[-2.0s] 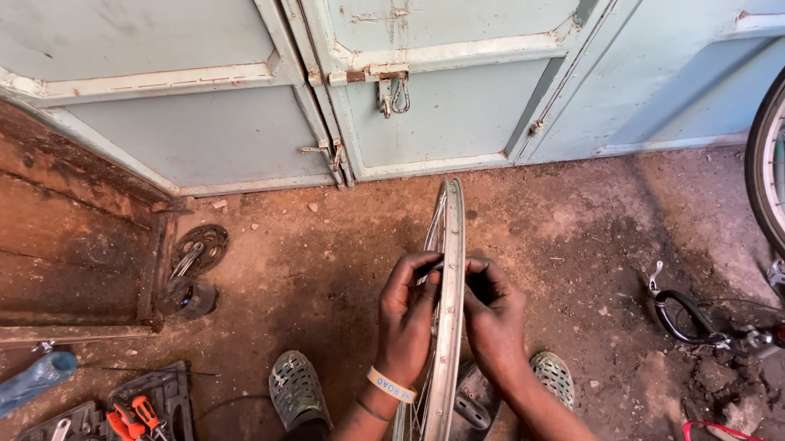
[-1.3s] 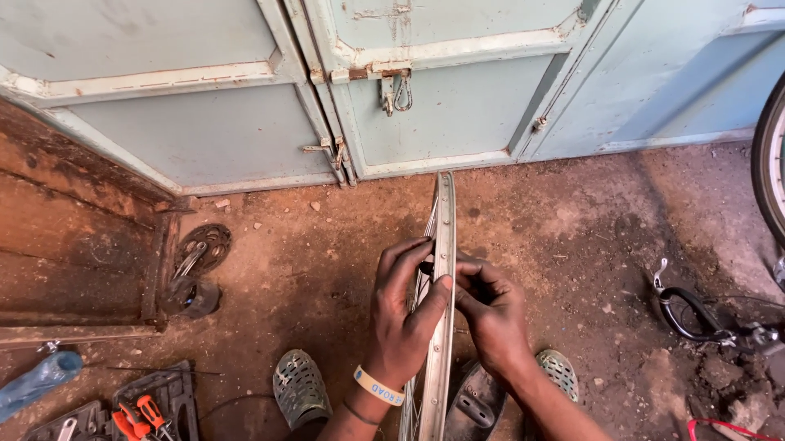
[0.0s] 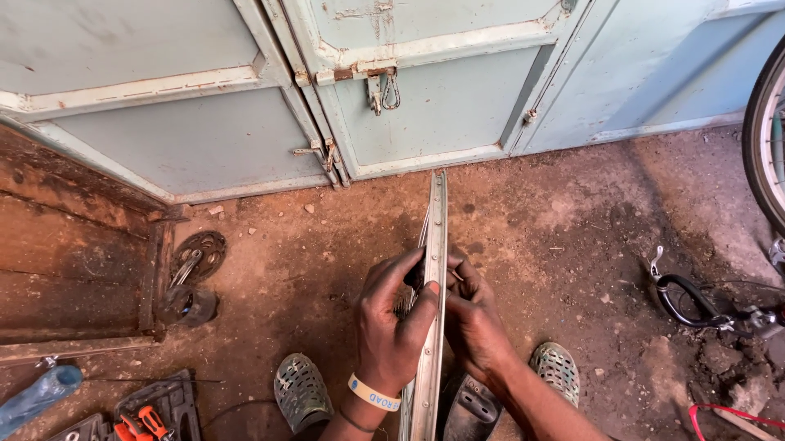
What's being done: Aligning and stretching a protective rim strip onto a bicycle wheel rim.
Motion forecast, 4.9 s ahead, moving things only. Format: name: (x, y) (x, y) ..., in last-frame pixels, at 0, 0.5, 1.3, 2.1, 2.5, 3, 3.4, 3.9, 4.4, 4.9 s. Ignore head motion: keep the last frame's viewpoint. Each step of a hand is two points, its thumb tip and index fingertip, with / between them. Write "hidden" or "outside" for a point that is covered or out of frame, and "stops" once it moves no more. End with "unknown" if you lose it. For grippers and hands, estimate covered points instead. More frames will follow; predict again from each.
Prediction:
right hand: (431, 299)/(433, 265) (434, 293)/(449, 271) (437, 299)/(435, 260) (438, 287)/(447, 273) (441, 285)/(447, 268) (428, 291)/(434, 258) (430, 287)/(421, 277) (426, 289)/(422, 263) (429, 285)/(419, 260) (434, 292)/(439, 270)

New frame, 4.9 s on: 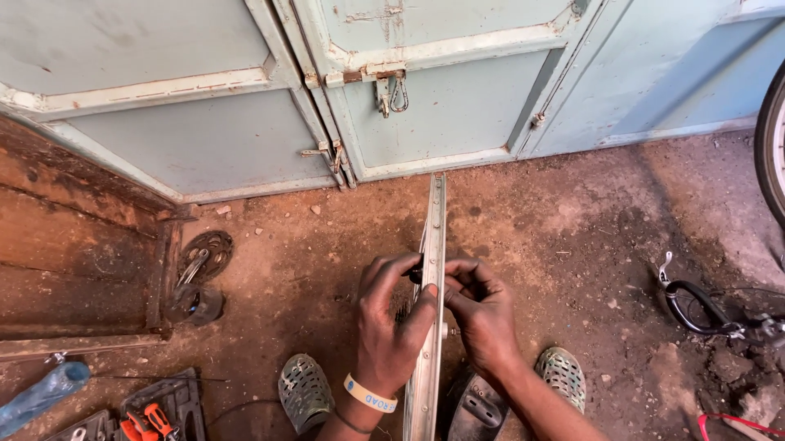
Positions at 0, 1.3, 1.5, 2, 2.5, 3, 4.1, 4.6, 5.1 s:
silver spoked bicycle wheel without tire: (430, 306) (428, 305) (433, 305) (439, 307) (427, 308) (414, 306) (432, 296) (435, 299) (418, 293)
left hand: (435, 291)/(427, 262) (430, 295)/(423, 261) (435, 302)/(429, 270) (441, 304)/(429, 269) (429, 296)/(422, 259) (411, 282)/(431, 265) (428, 312)/(444, 271) (434, 313)/(450, 281) (415, 290)/(426, 259)
right hand: (440, 293)/(445, 271) (431, 295)/(433, 290) (433, 296)/(446, 279) (422, 305)/(418, 283) (438, 291)/(431, 274) (421, 310)/(418, 310) (422, 316)/(408, 314) (439, 334)/(425, 289) (424, 306)/(418, 292)

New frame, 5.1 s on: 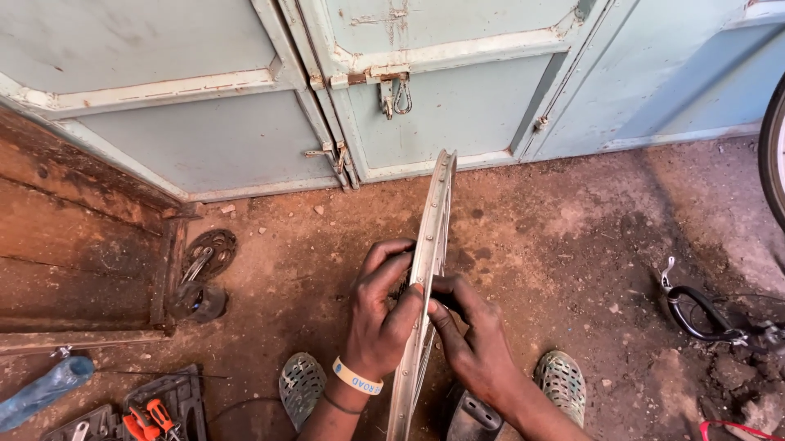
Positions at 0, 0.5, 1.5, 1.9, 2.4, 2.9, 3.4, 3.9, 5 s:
silver spoked bicycle wheel without tire: (421, 294) (434, 298) (428, 297) (418, 296) (439, 297) (437, 297) (422, 297) (424, 295) (451, 297)
left hand: (418, 291)/(429, 261) (433, 307)/(454, 277) (427, 293)/(427, 270) (413, 293)/(417, 268) (435, 306)/(441, 277) (432, 295)/(438, 274) (418, 290)/(424, 267) (421, 292)/(426, 269) (447, 305)/(452, 282)
right hand: (427, 307)/(420, 293) (433, 309)/(447, 283) (428, 312)/(423, 278) (422, 307)/(423, 311) (429, 305)/(430, 273) (422, 320)/(423, 296) (418, 310)/(420, 287) (421, 313)/(423, 317) (435, 304)/(430, 314)

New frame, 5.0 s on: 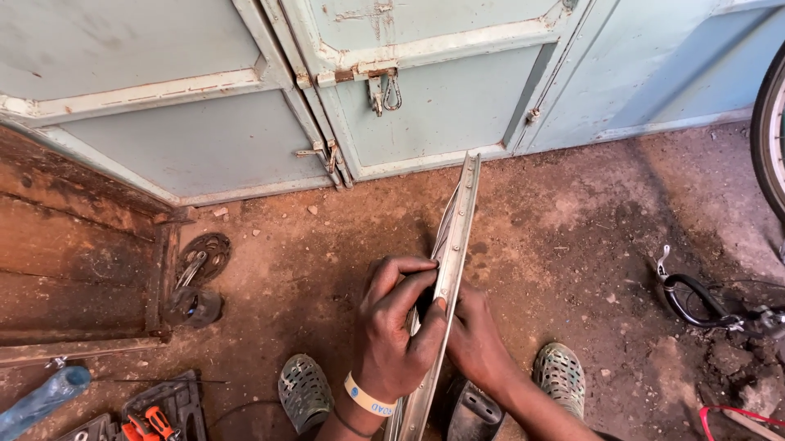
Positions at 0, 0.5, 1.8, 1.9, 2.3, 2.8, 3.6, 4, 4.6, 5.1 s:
silver spoked bicycle wheel without tire: (442, 296) (432, 299) (437, 301) (431, 302) (411, 303) (422, 297) stops
ring-shaped metal spoke wrench: hidden hidden hidden (459, 283) (446, 273) (445, 272) hidden hidden (424, 293) (431, 296)
left hand: (437, 304)/(442, 280) (426, 294)/(433, 272) (435, 304)/(431, 293) (426, 302)/(422, 291) (411, 271)/(419, 254) (420, 297)/(426, 268) (418, 290)/(424, 275) (418, 290)/(422, 278) (406, 286)/(410, 268) (413, 298)/(416, 279)
right hand: (428, 302)/(424, 312) (417, 311)/(419, 281) (451, 303)/(446, 288) (460, 290)/(451, 287) (454, 275)/(437, 258) (445, 287)/(437, 271) (434, 298)/(428, 288) (432, 294)/(423, 283) (426, 309)/(421, 294) (423, 306)/(436, 292)

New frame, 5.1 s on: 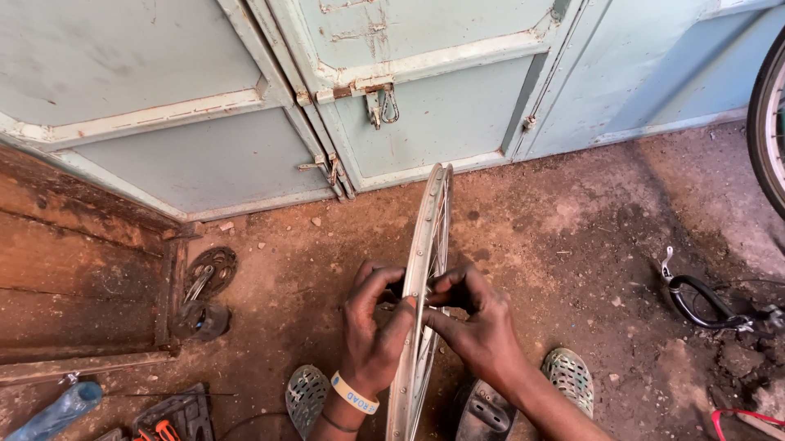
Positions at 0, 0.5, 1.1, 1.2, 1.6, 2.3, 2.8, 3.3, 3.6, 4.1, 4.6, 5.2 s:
ring-shaped metal spoke wrench: (432, 302) (439, 304) (424, 286) (425, 288) hidden hidden hidden (436, 299) (436, 298) (435, 297) hidden hidden
left hand: (413, 304)/(415, 286) (422, 303)/(424, 284) (403, 293)/(410, 272) (406, 294)/(410, 275) (405, 294)/(409, 276) (425, 299)/(426, 281) (406, 294)/(408, 271) (420, 302)/(417, 278) (415, 296)/(414, 276) (416, 297)/(415, 278) (423, 299)/(420, 283) (426, 302)/(423, 285)
right hand: (424, 312)/(436, 297) (425, 312)/(422, 280) (423, 305)/(426, 283) (423, 303)/(425, 289) (419, 312)/(423, 306) (424, 318)/(413, 290) (422, 310)/(427, 308) (427, 309)/(415, 282) (421, 321)/(422, 295) (427, 309)/(444, 298) (423, 316)/(419, 291) (431, 309)/(429, 291)

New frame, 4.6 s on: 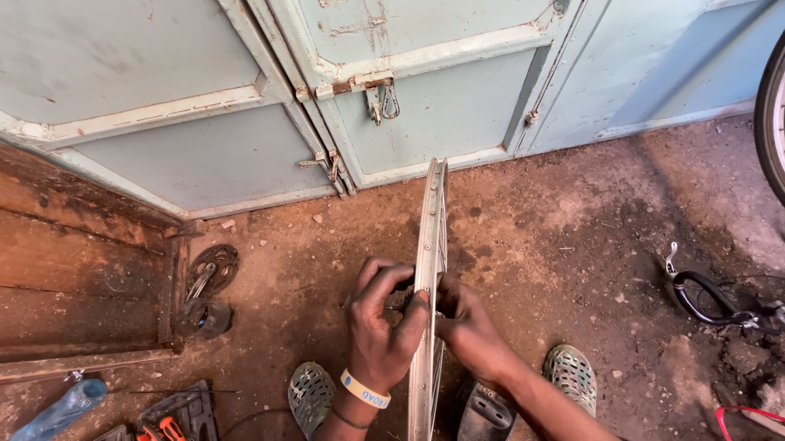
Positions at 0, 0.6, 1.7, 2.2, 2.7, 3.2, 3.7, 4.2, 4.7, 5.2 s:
ring-shaped metal spoke wrench: hidden hidden (429, 292) (437, 301) (453, 282) (455, 278) (464, 274) (449, 272) (433, 288) hidden
left hand: (422, 296)/(419, 281) (425, 300)/(422, 283) (409, 296)/(410, 297) (399, 293)/(397, 300) (401, 287)/(395, 301) (405, 288)/(401, 298) (406, 289)/(401, 300) (404, 288)/(400, 300) (409, 289)/(412, 285) (412, 294)/(422, 280)
right hand: (423, 314)/(419, 288) (431, 307)/(428, 288) (421, 303)/(431, 297) (434, 296)/(441, 281) (453, 284)/(460, 263) (456, 282)/(464, 258) (463, 278)/(466, 255) (450, 279)/(460, 261) (438, 285)/(439, 280) (430, 293)/(430, 288)

